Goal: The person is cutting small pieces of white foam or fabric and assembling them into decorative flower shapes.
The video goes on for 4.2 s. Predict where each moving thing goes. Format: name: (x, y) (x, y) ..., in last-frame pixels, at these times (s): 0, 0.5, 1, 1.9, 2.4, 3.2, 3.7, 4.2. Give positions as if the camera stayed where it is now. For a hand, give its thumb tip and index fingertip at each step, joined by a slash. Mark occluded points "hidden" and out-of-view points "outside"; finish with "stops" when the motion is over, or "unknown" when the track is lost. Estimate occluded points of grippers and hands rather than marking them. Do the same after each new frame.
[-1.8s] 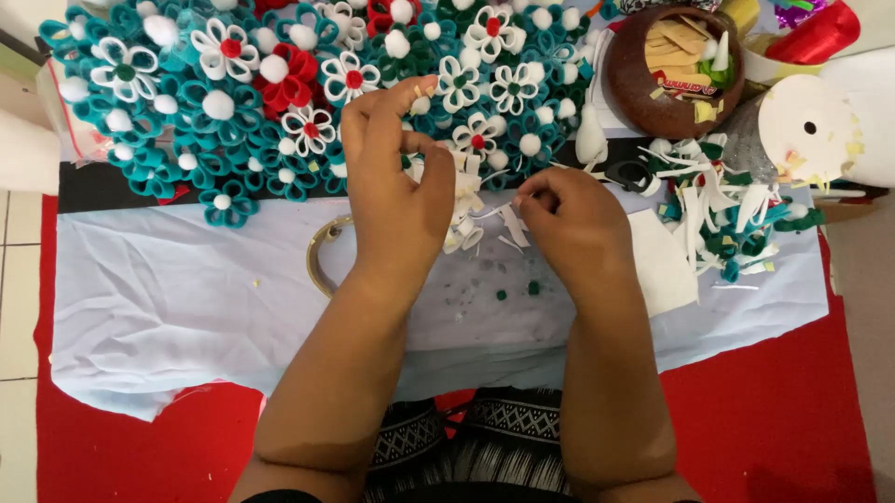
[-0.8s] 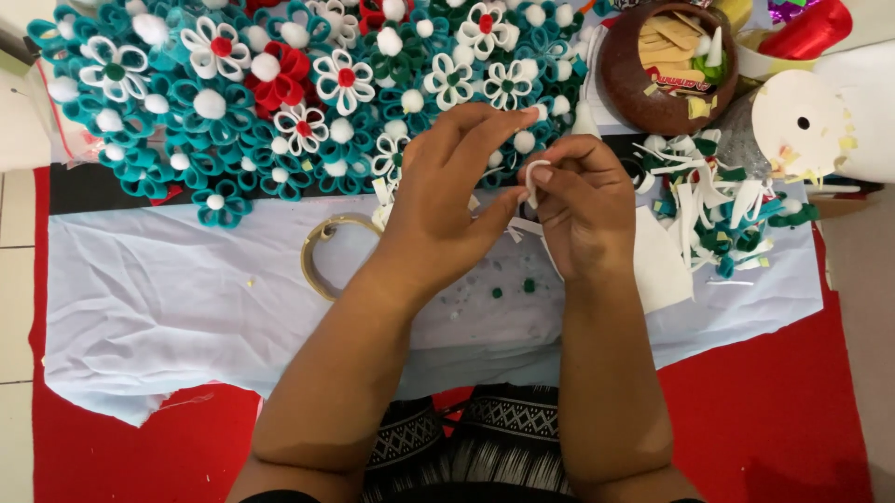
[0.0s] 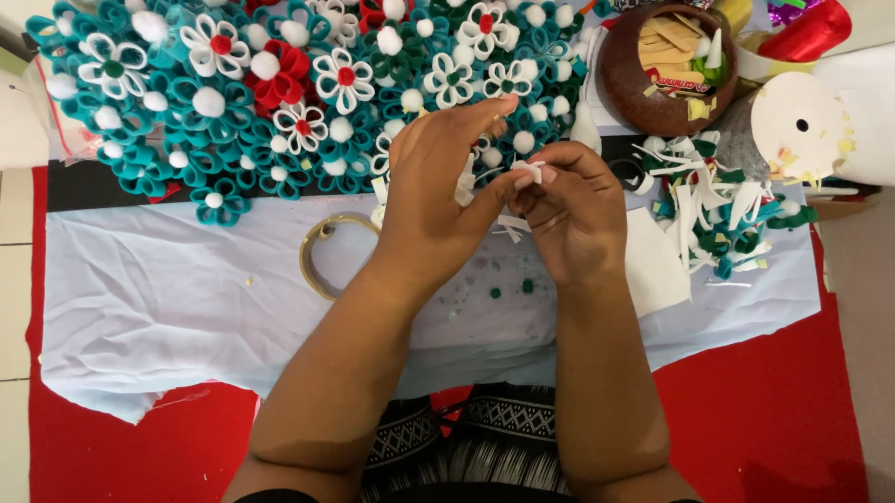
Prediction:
short white felt strip: (527, 172) (525, 167) (519, 165) (516, 162) (518, 162) (534, 217) (530, 205) (520, 185)
left hand: (532, 169)/(514, 102) (524, 167)/(509, 102) (515, 159)/(506, 103) (512, 159)/(480, 87) (509, 154)/(476, 83) (529, 206)/(552, 146) (524, 201)/(537, 122) (515, 174)/(493, 90)
right hand: (543, 169)/(536, 164) (537, 172)/(535, 164) (530, 168)/(528, 157) (526, 165)/(529, 156) (527, 167)/(525, 162) (554, 154)/(547, 144) (566, 163)/(568, 170) (543, 187)/(543, 186)

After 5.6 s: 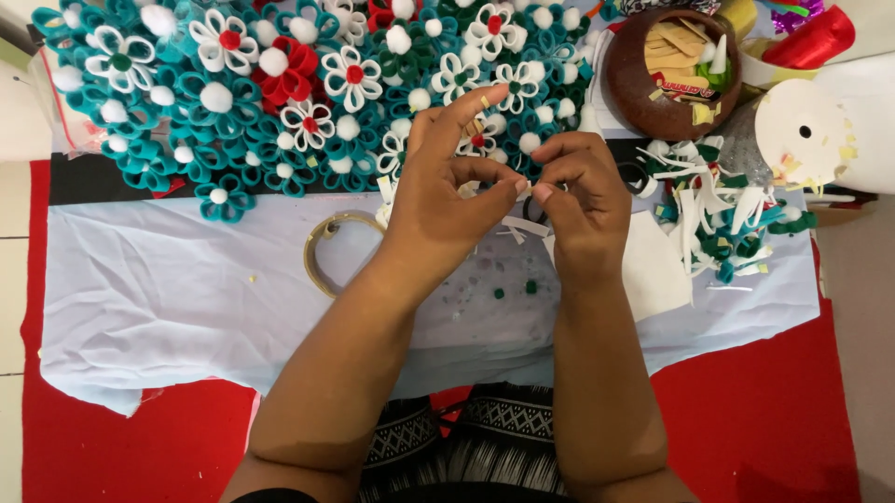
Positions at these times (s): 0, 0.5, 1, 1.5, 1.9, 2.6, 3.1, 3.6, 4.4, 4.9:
short white felt strip: (526, 187) (523, 179) (527, 167) (517, 168) (522, 172) (542, 197) (541, 193) (532, 171) hidden hidden
short white felt strip: hidden hidden hidden hidden hidden hidden hidden (528, 224) (503, 222) (521, 197)
left hand: (519, 174)/(503, 88) (517, 168)/(497, 91) (521, 160)/(494, 92) (515, 157)/(498, 95) (520, 161)/(512, 108) (551, 194)/(543, 132) (553, 195)/(515, 87) (531, 168)/(505, 95) (410, 167)/(409, 98) (505, 172)/(502, 110)
right hand: (539, 186)/(539, 190) (531, 172)/(536, 179) (532, 169)/(532, 167) (531, 172)/(529, 169) (537, 174)/(530, 173) (554, 198)/(526, 186) (563, 183)/(540, 173) (548, 162)/(541, 164) (504, 224)/(509, 212) (521, 205)/(523, 207)

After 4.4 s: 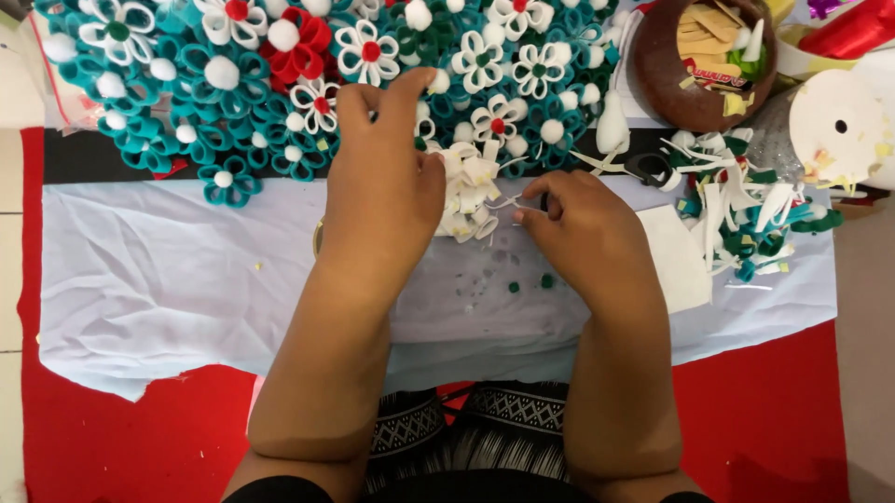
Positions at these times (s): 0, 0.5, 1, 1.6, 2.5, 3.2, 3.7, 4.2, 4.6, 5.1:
short white felt strip: (519, 212) (544, 188) (605, 177) (588, 166) (543, 160) (556, 167) (543, 157) (560, 163) (560, 160) (567, 159)
left hand: (426, 153)/(428, 78) (536, 163)/(537, 94) (516, 135)/(532, 87) (554, 160)/(562, 128) (540, 148)/(561, 126) (548, 151)/(561, 126) (531, 132)/(545, 114) (558, 157)/(574, 138) (568, 171)/(576, 139) (555, 152)/(557, 91)
right hand: (521, 215)/(525, 202) (540, 196)/(541, 197) (609, 151)/(594, 151) (601, 144)/(595, 130) (533, 180)/(533, 169) (539, 178)/(554, 218) (616, 188)/(614, 162) (562, 160)/(560, 166) (571, 166)/(566, 163) (561, 168)/(560, 168)

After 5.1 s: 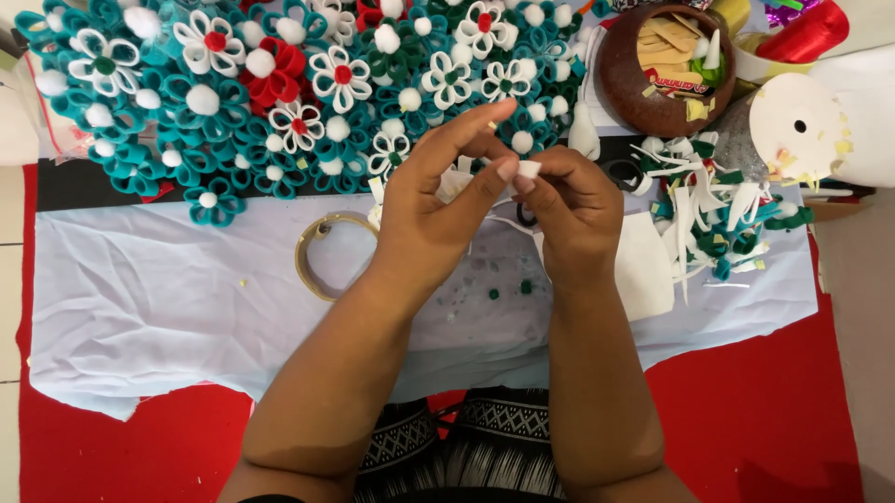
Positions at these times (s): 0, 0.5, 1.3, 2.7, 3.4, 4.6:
short white felt strip: (527, 169) (518, 189) (508, 174) (506, 169) (542, 215) (549, 253)
left hand: (510, 162)/(508, 106) (517, 165)/(512, 108) (500, 155)/(489, 103) (507, 159)/(486, 96) (546, 217)/(533, 117) (551, 250)/(561, 119)
right hand: (523, 178)/(523, 178) (528, 175)/(521, 177) (538, 170)/(516, 164) (518, 170)/(520, 170) (552, 152)/(539, 146) (555, 152)/(553, 156)

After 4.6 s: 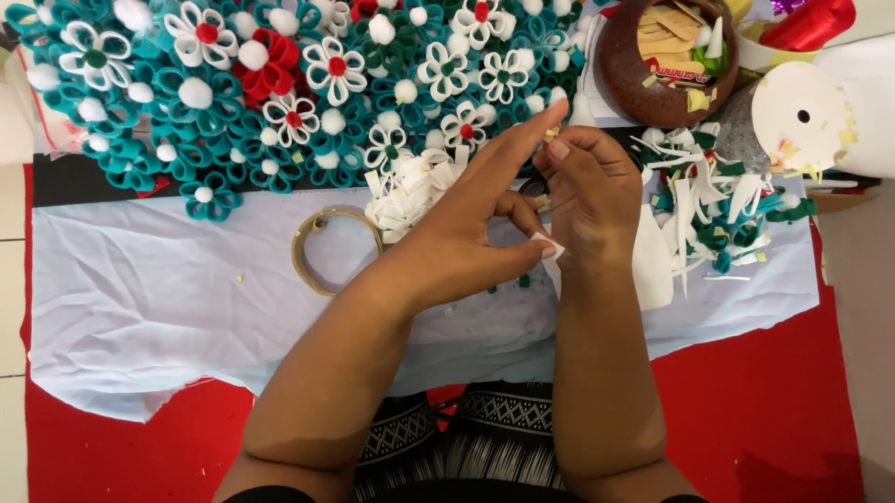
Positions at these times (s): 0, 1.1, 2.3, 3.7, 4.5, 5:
short white felt strip: (550, 246) (509, 175) (494, 161) (507, 159) (518, 158) (506, 161)
left hand: (552, 243)/(562, 109) (518, 172)/(471, 71) (500, 154)/(445, 67) (511, 159)/(471, 84) (501, 154)/(472, 85) (482, 149)/(471, 94)
right hand: (557, 143)/(555, 147) (534, 177)/(539, 179) (532, 160)/(547, 155) (526, 160)/(531, 157) (529, 166)/(546, 144) (524, 161)/(530, 166)

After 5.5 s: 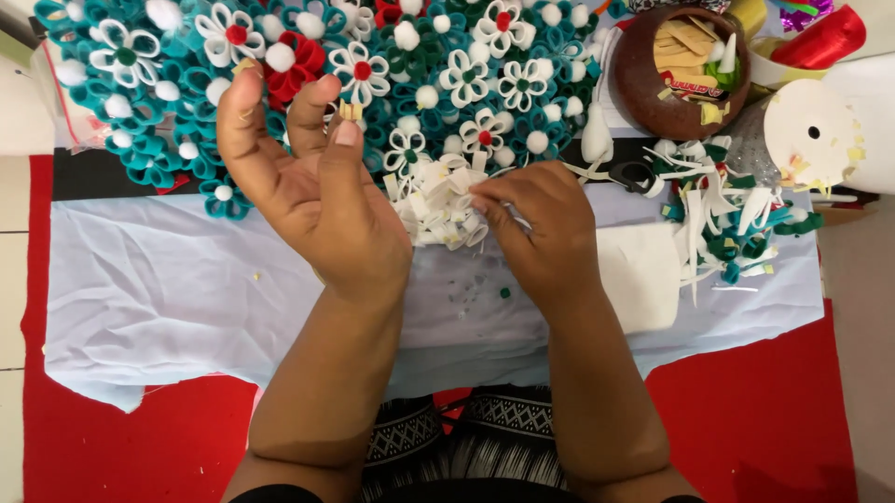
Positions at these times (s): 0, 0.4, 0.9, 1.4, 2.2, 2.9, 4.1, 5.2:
thin white felt trimming: (521, 223) (521, 223) (521, 223) (521, 223) (508, 201) (498, 185) (754, 173) (751, 171)
left hand: (341, 132)/(249, 91) (364, 122)/(304, 79) (477, 135)/(483, 59) (474, 138)/(479, 96) (471, 136)/(483, 105) (478, 136)/(485, 106) (468, 133)/(478, 101) (469, 129)/(479, 102)
right hand: (474, 200)/(476, 191) (478, 194)/(476, 179) (572, 161)/(567, 151) (614, 200)/(594, 190) (543, 198)/(537, 202) (512, 188)/(497, 173) (800, 199)/(830, 168) (667, 195)/(659, 183)

